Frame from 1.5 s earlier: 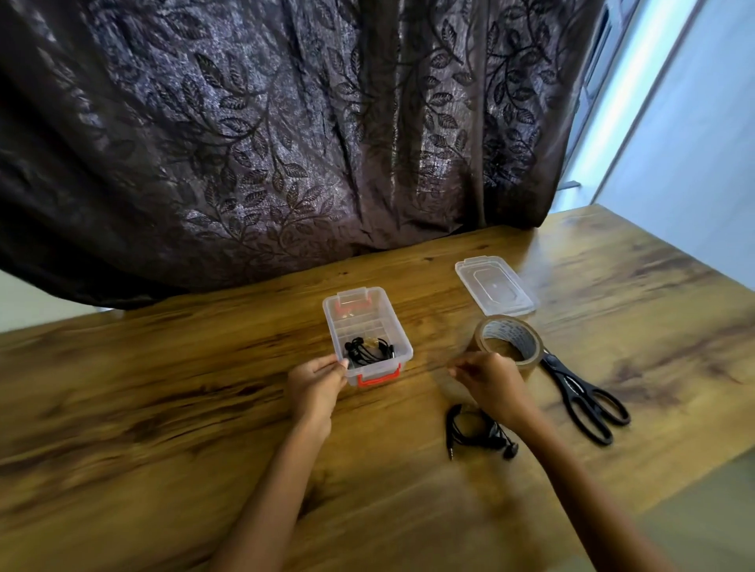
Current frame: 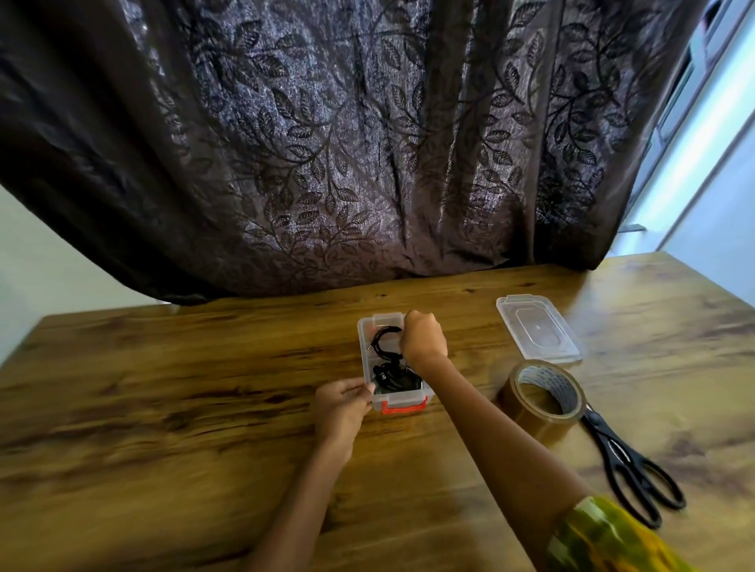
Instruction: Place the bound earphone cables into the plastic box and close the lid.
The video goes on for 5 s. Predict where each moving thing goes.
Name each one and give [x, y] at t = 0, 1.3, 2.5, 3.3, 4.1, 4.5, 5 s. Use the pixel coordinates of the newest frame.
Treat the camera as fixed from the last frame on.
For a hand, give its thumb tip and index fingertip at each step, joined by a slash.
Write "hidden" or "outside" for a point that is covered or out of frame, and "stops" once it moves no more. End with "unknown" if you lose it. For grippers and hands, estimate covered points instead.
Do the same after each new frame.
clear plastic lid: [538, 328] [526, 313] [402, 354] [401, 357] [406, 352] [401, 355] [401, 359]
left hand: [373, 388]/[364, 379] [374, 388]/[366, 379] [364, 378]/[375, 382] [379, 351]/[357, 328] [401, 385]/[374, 321] [397, 420]/[395, 358] [373, 433]/[383, 389]
right hand: [413, 335]/[410, 329] [522, 339]/[532, 327] [448, 372]/[442, 373] [397, 371]/[417, 320] [422, 389]/[408, 313] [438, 417]/[423, 372] [438, 411]/[426, 382]

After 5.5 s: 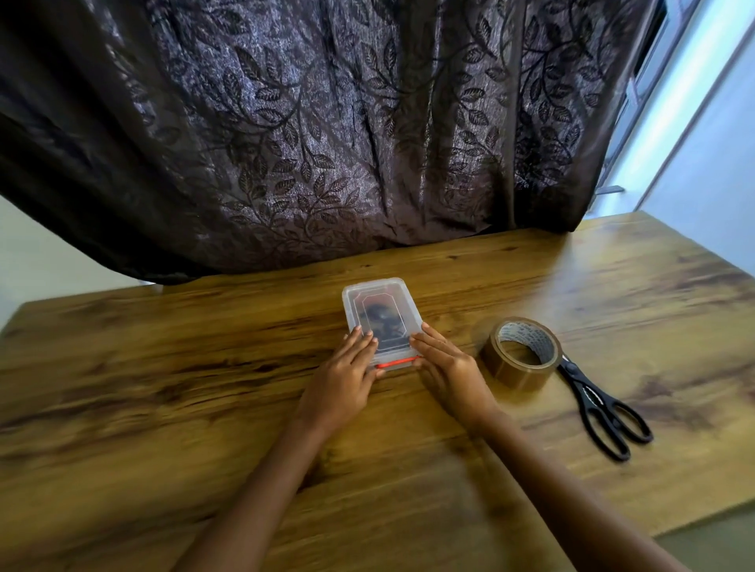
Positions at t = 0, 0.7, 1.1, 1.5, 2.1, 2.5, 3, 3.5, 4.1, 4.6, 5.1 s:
clear plastic box with red latches: [385, 327] [387, 328] [387, 327] [390, 330] [388, 329] [386, 327] [390, 324] [495, 249] [663, 239] [683, 252] [694, 248]
clear plastic lid: [383, 320] [387, 322] [386, 322] [389, 326] [388, 325] [386, 323] [388, 318] [496, 246] [667, 233] [685, 244] [698, 241]
left hand: [381, 367]/[374, 341] [377, 333]/[367, 305] [367, 327]/[362, 298] [368, 331]/[361, 319] [367, 331]/[359, 326] [366, 323]/[356, 296] [359, 331]/[349, 316] [475, 250]/[461, 235] [675, 246]/[652, 232] [702, 255]/[673, 246] [707, 252]/[674, 242]
right hand: [418, 358]/[413, 333] [422, 314]/[423, 302] [417, 259]/[410, 293] [394, 258]/[385, 278] [390, 250]/[374, 281] [408, 271]/[399, 286] [423, 331]/[412, 322] [542, 264]/[542, 252] [732, 242]/[719, 233] [740, 252]/[750, 253] [733, 256]/[751, 260]

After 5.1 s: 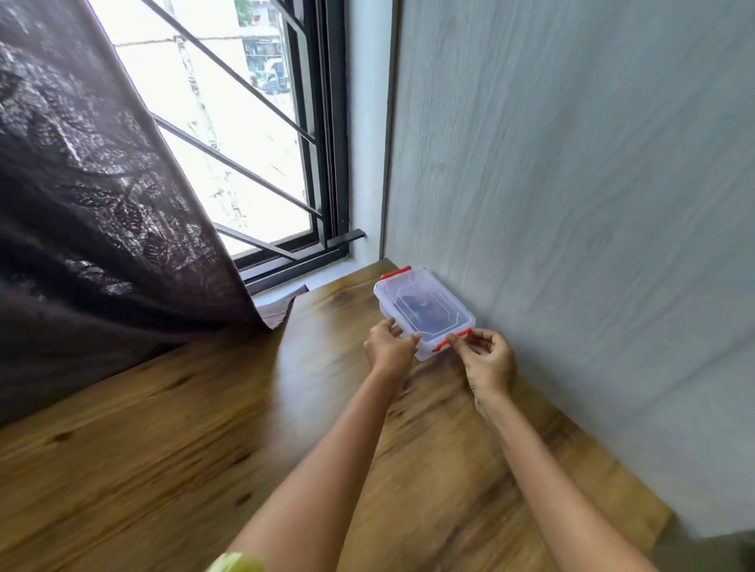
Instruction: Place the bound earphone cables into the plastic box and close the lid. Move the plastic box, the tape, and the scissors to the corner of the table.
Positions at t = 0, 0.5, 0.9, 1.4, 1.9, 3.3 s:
brown tape roll: outside outside outside outside outside [466, 402]
black scissors: outside outside outside outside outside [524, 400]
left hand: [419, 334]/[394, 318] [425, 336]/[389, 321] [290, 407]/[288, 386] outside outside [503, 439]/[436, 369]
right hand: [445, 336]/[467, 332] [453, 331]/[464, 345] [380, 425]/[378, 435] outside outside [526, 440]/[543, 404]

